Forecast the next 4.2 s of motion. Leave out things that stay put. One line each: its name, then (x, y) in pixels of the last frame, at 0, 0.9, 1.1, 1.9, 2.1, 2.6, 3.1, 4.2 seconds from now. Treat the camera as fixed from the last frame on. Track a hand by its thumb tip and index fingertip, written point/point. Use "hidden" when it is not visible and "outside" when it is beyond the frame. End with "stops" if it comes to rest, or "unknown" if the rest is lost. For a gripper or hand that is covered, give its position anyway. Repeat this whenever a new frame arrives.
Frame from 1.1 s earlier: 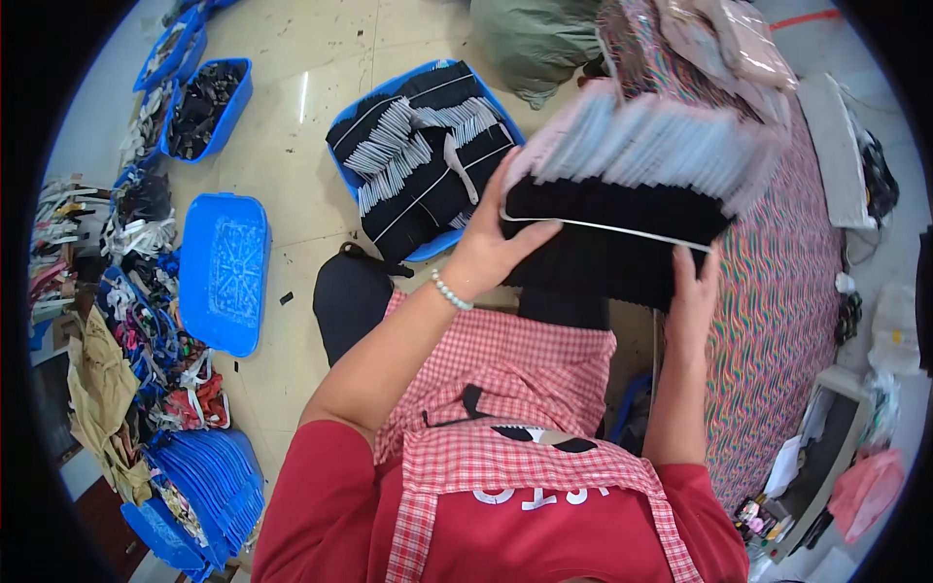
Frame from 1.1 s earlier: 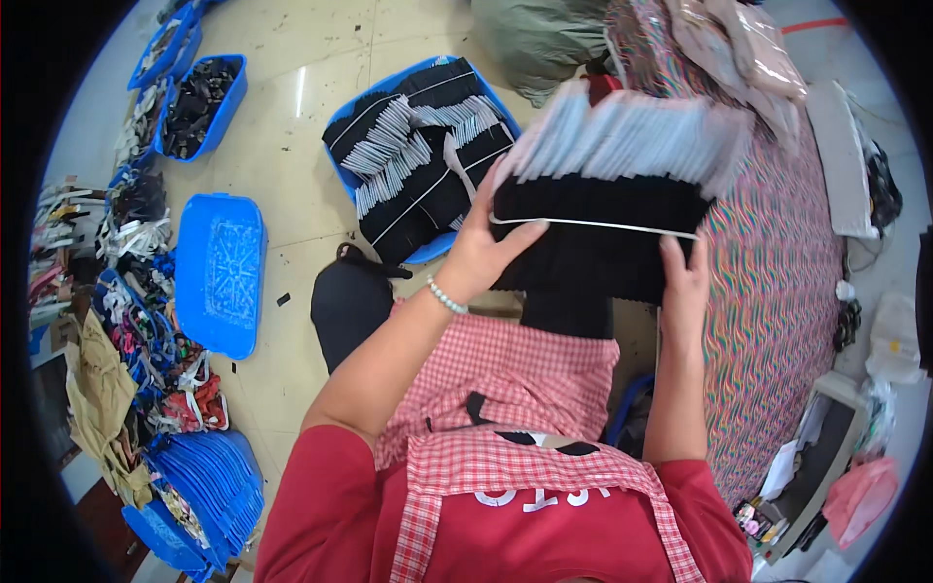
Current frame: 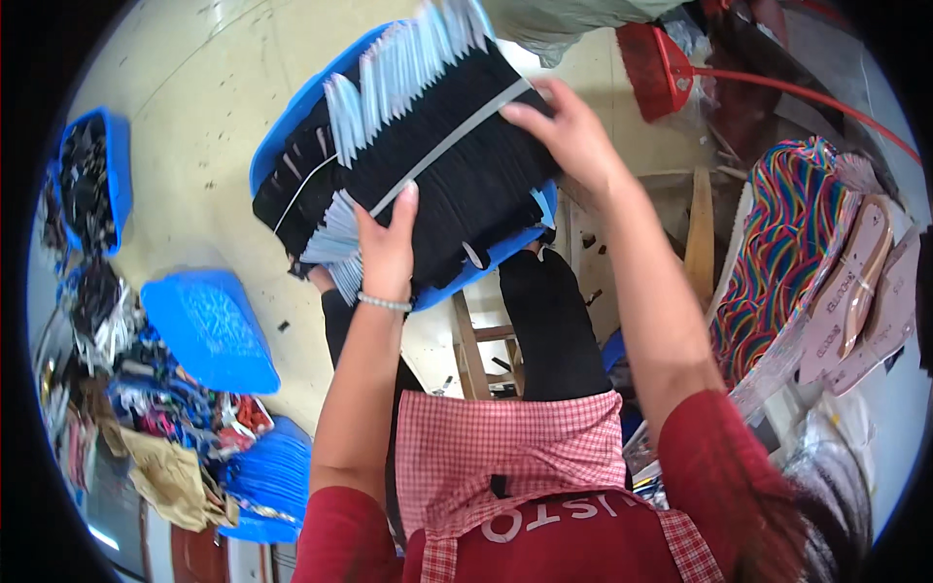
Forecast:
banded bundle of black insoles: (434, 146) (326, 186) (335, 222) (351, 222) (337, 259) (310, 181) (326, 173) (328, 171)
left hand: (414, 193)/(381, 178) (296, 220)/(301, 211) (315, 256)/(321, 236) (304, 255)/(319, 222) (301, 321)/(304, 267) (289, 250)/(308, 229) (302, 161)/(261, 150) (346, 213)/(311, 201)
right hand: (504, 114)/(524, 91) (335, 176)/(370, 130) (354, 230)/(380, 161) (365, 202)/(380, 157) (376, 268)/(377, 185) (416, 152)/(371, 153) (311, 107)/(337, 74) (406, 233)/(399, 189)

